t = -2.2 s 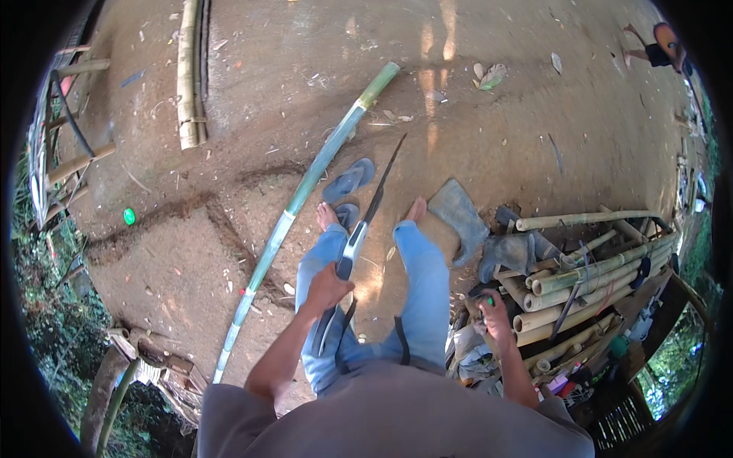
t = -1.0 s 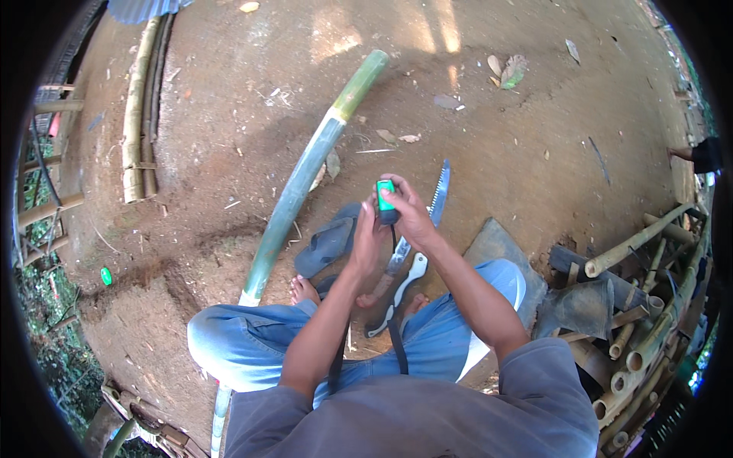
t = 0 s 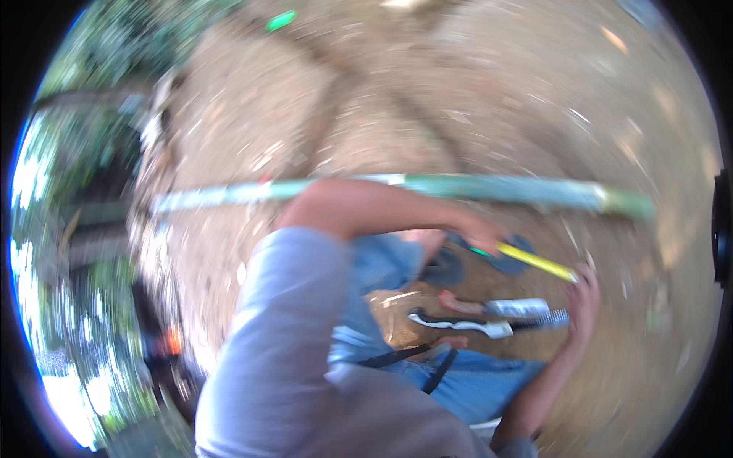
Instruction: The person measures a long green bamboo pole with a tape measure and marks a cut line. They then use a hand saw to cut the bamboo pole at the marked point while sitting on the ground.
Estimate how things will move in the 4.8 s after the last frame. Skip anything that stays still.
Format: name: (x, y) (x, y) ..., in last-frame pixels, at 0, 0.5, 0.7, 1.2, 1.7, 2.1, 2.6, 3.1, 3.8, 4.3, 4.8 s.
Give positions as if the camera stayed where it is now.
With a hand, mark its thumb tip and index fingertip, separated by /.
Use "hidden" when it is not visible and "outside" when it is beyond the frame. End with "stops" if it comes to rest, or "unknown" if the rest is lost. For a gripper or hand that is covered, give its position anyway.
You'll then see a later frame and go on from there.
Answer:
green and black tape measure: (476, 245) (471, 237) (469, 229) (524, 192) (539, 184) (534, 178) (466, 180) (394, 190) (388, 190) stops
left hand: (495, 260)/(501, 251) (490, 247)/(482, 254) (490, 236)/(481, 241) (551, 196)/(536, 204) (562, 188)/(551, 195) (559, 181)/(546, 189) (494, 183)/(481, 191) (427, 192)/(414, 197) (413, 190)/(405, 196) stops
right hand: (578, 278)/(580, 265) (637, 273)/(636, 259) (628, 279)/(629, 273) (612, 360)/(617, 355) (607, 379)/(613, 375) (612, 378)/(616, 372) (618, 341)/(622, 331) (589, 255)/(589, 242) (559, 320)/(567, 308) (462, 352)/(480, 341) (465, 315)/(486, 304)

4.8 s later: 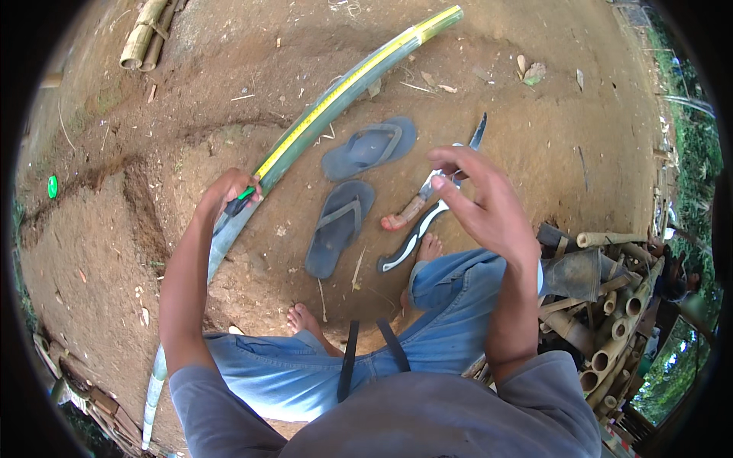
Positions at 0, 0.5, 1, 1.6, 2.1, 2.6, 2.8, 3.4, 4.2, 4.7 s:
green and black tape measure: (239, 200) (231, 207) (230, 209) (218, 206) hidden hidden hidden hidden (239, 210) (246, 220)
left hand: (259, 176)/(258, 192) (249, 185)/(248, 200) (248, 188)/(248, 202) (240, 192)/(239, 201) (409, 75)/(404, 81) (448, 75)/(442, 79) (445, 72)/(439, 76) (235, 180)/(237, 188) (261, 189)/(258, 204) (260, 195)/(261, 209)
right hand: (437, 181)/(438, 157) (422, 113)/(416, 104) (426, 103)/(417, 97) (411, 83)/(403, 81) (505, 157)/(505, 155) (519, 180)/(518, 183) (520, 179)/(519, 184) (510, 184)/(511, 185) (345, 92)/(340, 89) (344, 94)/(343, 90)

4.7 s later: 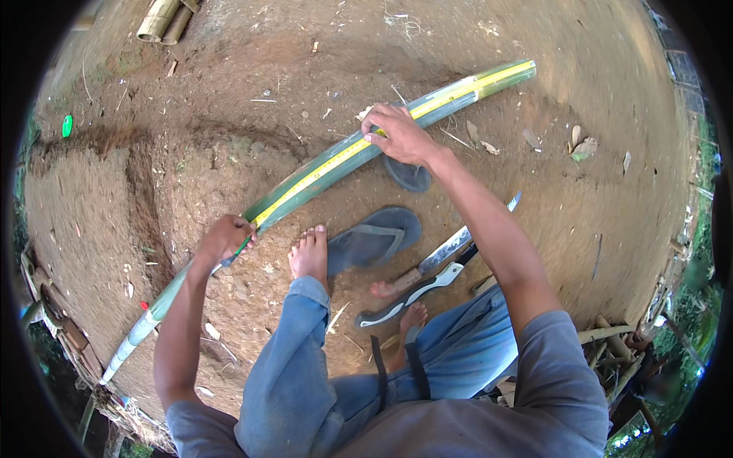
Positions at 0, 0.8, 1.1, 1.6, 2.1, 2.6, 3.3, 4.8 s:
right hand: (368, 139)/(368, 133) (366, 137)/(367, 132) (365, 137)/(366, 132) (369, 136)/(368, 132) (373, 139)/(372, 135) (374, 144)/(373, 136) (372, 146)/(371, 130) (436, 265)/(452, 268)

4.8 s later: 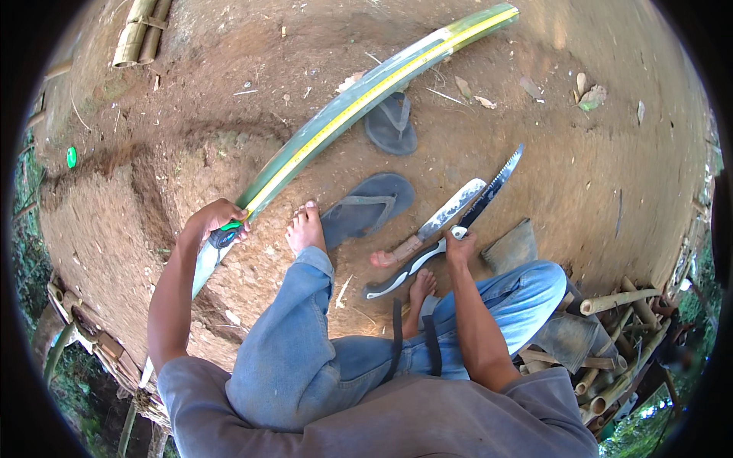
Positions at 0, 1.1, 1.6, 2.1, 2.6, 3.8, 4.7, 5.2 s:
machete with wooden handle: (433, 226) (453, 235) (409, 168) (381, 162) stops
right hand: (444, 231)/(462, 233) (435, 249)/(443, 246) (415, 215)/(428, 203) (391, 195)/(410, 191) (390, 196)/(407, 188) (389, 195)/(408, 191) (390, 195)/(410, 193) (392, 197)/(406, 188)

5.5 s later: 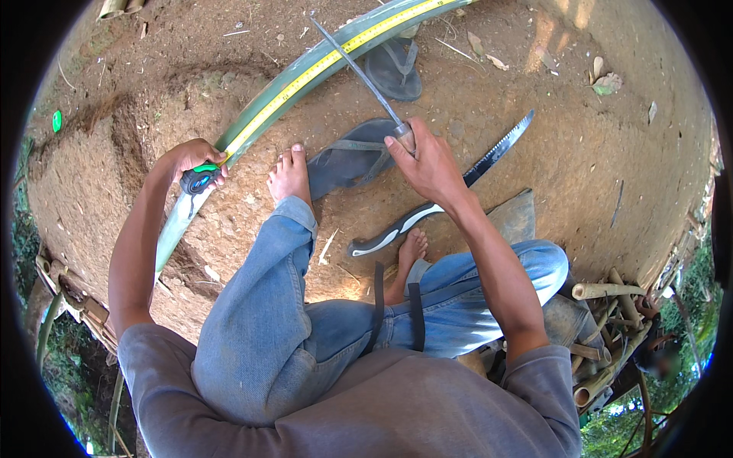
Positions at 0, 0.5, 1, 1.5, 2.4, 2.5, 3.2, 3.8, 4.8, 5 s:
machete with wooden handle: (381, 101) (382, 101) (381, 100) (380, 101) (380, 102) (380, 101) (380, 101) (370, 99) (363, 87) (370, 77)
right hand: (387, 139)/(406, 136) (390, 141)/(406, 134) (389, 141)/(407, 134) (388, 141)/(406, 135) (386, 141)/(405, 134) (387, 141)/(406, 135) (386, 140)/(405, 137) (384, 143)/(404, 138) (380, 128)/(402, 127) (380, 110)/(400, 112)

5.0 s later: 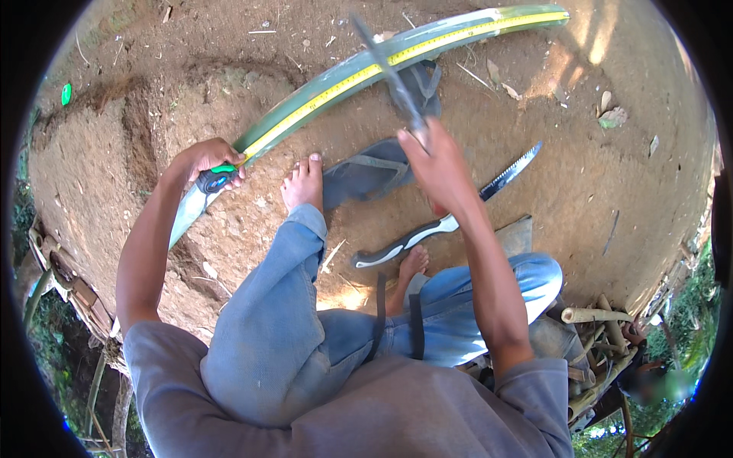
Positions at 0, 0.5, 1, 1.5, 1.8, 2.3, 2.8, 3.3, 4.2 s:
green and black tape measure: (218, 179) (309, 205) (317, 163) (273, 196) (249, 216) (249, 216) (249, 216) hidden hidden
hand saw with black and white handle: (451, 222) (451, 222) (451, 222) (453, 214) (451, 207) (541, 213) (464, 89) (435, 121) (405, 122)
machete with wooden handle: (409, 105) (512, 204) (495, 208) (464, 143) stops
long green bamboo pole: (263, 134) (263, 134) (263, 134) (263, 134) (263, 134) (263, 129) (255, 120) (253, 126) (261, 119)
left hand: (246, 156)/(241, 174) (338, 183)/(333, 194) (337, 148)/(305, 116) (310, 162)/(298, 168) (298, 171)/(289, 158) (328, 112)/(312, 75) (318, 103)/(301, 63) (333, 50)/(322, 64) (340, 48)/(331, 68)
right hand: (405, 133)/(422, 136) (502, 205)/(492, 212) (474, 211)/(463, 218) (446, 203)/(469, 202) (441, 204)/(450, 205) (524, 209)/(526, 208) (448, 124)/(448, 119) (453, 148)/(440, 167) (418, 148)/(422, 164)

